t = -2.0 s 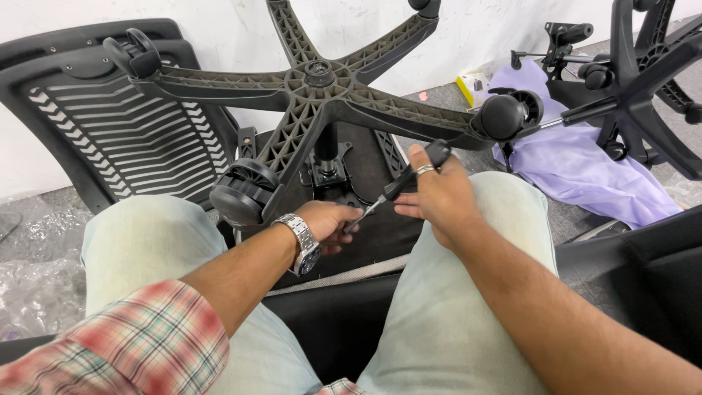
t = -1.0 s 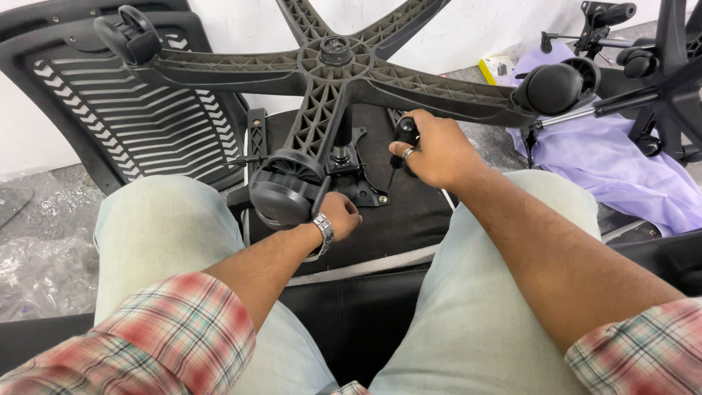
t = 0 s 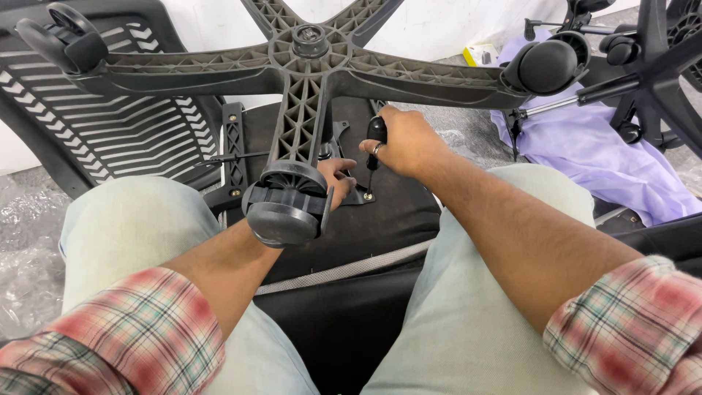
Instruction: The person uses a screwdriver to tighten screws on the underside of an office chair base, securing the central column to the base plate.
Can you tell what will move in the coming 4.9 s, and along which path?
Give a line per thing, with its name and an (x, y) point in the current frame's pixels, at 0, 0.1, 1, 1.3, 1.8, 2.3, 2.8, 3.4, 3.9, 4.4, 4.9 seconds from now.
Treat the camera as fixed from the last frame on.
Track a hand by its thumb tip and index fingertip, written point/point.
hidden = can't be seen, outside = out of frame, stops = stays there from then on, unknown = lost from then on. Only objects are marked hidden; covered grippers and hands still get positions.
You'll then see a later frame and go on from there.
left hand: (353, 181)/(350, 164) (356, 180)/(355, 161) (364, 171)/(370, 154) (366, 169)/(368, 159) (367, 173)/(368, 168) (368, 171)/(370, 161) (366, 175)/(368, 156) (365, 175)/(367, 153) (366, 172)/(365, 154) (370, 170)/(370, 148) (371, 170)/(372, 157)
right hand: (364, 149)/(383, 128) (363, 148)/(383, 129) (363, 151)/(384, 129) (362, 155)/(380, 132) (366, 162)/(363, 141) (358, 145)/(382, 139) (371, 156)/(369, 138) (362, 143)/(383, 132) (362, 149)/(379, 140) (368, 157)/(368, 138) (361, 149)/(378, 132)

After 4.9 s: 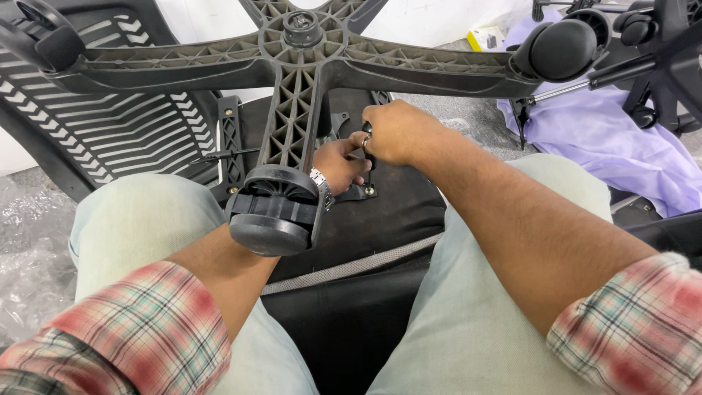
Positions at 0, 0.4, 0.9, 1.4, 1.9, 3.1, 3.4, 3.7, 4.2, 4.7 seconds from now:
left hand: (368, 164)/(369, 150) (368, 164)/(365, 137) (366, 165)/(367, 149) (367, 165)/(368, 143) (366, 166)/(365, 145) (365, 165)/(364, 142) (362, 166)/(358, 137) (365, 165)/(367, 149) (365, 162)/(363, 138) (366, 161)/(367, 137)
right hand: (357, 142)/(373, 124) (374, 146)/(371, 131) (356, 139)/(382, 117) (367, 147)/(376, 122) (356, 140)/(374, 124) (356, 139)/(370, 122) (365, 153)/(360, 128) (359, 144)/(373, 125) (363, 143)/(365, 127) (356, 128)/(383, 119)

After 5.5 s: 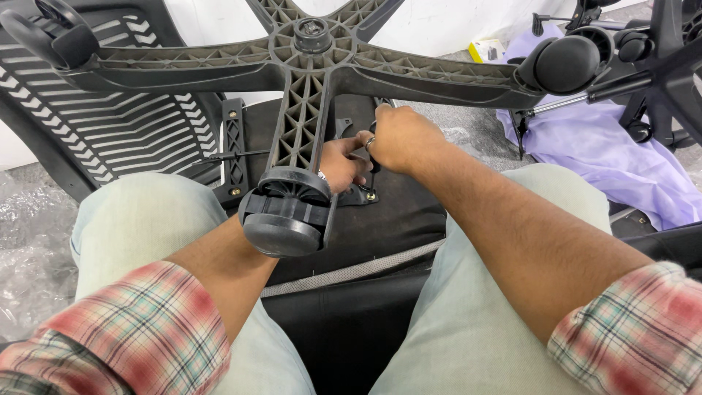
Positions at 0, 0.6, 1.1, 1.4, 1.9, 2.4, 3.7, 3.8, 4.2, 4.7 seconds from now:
right hand: (364, 138)/(388, 124) (359, 141)/(385, 127) (368, 149)/(374, 133) (358, 138)/(386, 129) (371, 153)/(371, 132) (359, 140)/(385, 126) (374, 157)/(371, 137) (371, 151)/(370, 136) (360, 133)/(387, 123) (374, 151)/(372, 133)

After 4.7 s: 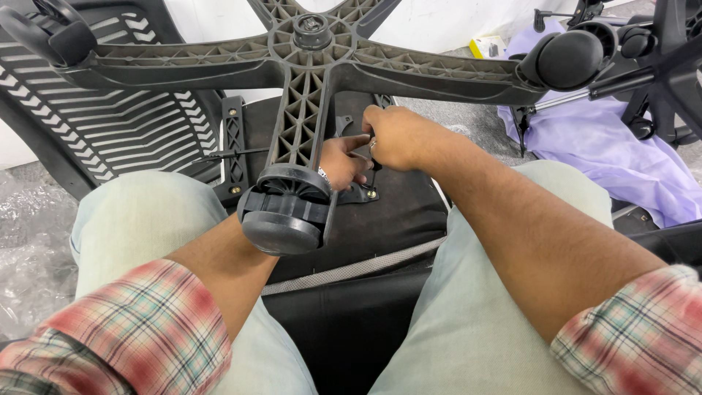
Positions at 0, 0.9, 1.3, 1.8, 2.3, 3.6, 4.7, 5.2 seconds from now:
left hand: (367, 165)/(368, 138) (369, 166)/(367, 143) (368, 166)/(371, 151) (370, 164)/(369, 155) (369, 164)/(370, 139) (369, 164)/(374, 149) (368, 166)/(373, 145) (370, 166)/(375, 143)
right hand: (374, 149)/(371, 131) (369, 151)/(357, 123) (356, 135)/(374, 126) (353, 136)/(358, 127) (367, 144)/(375, 132) (366, 141)/(386, 122) (366, 150)/(372, 130) (367, 131)/(396, 123)

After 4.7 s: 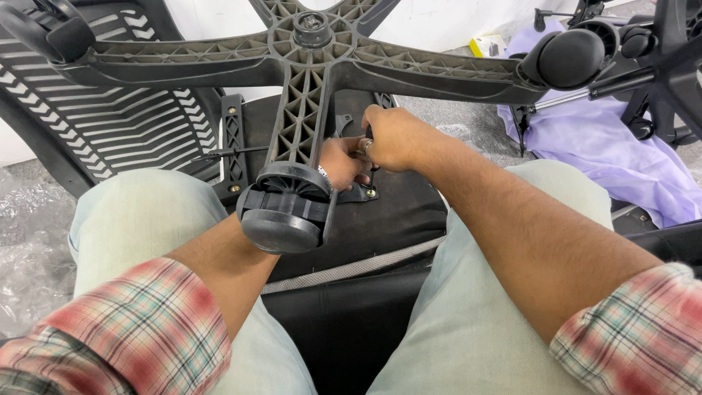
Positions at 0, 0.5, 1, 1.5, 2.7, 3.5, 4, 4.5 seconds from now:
left hand: (368, 165)/(373, 144) (369, 165)/(374, 142) (364, 143)/(361, 128) (373, 152)/(362, 139) (367, 155)/(363, 130) (370, 152)/(361, 130) (367, 150)/(359, 133) (371, 155)/(364, 142)
right hand: (365, 149)/(371, 128) (367, 130)/(396, 122) (365, 139)/(372, 132) (366, 146)/(371, 136) (365, 140)/(369, 132) (370, 149)/(362, 131) (368, 150)/(361, 132) (368, 148)/(349, 129)

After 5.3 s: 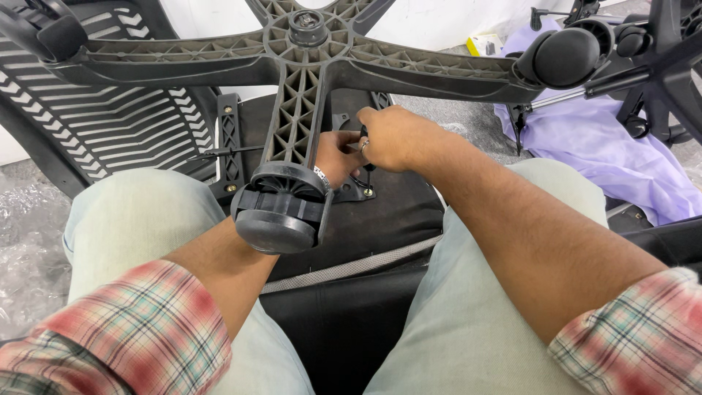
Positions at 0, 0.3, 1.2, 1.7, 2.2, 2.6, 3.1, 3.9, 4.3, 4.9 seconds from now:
left hand: (372, 153)/(364, 139) (372, 154)/(365, 149) (373, 157)/(370, 143) (372, 159)/(370, 146) stops
right hand: (365, 148)/(372, 126) (355, 129)/(383, 129) (364, 135)/(384, 124) (356, 129)/(379, 120) (370, 148)/(372, 129) (355, 130)/(375, 114) (373, 138)/(380, 120) (362, 126)/(395, 112) (371, 146)/(387, 121) (370, 144)/(390, 121)

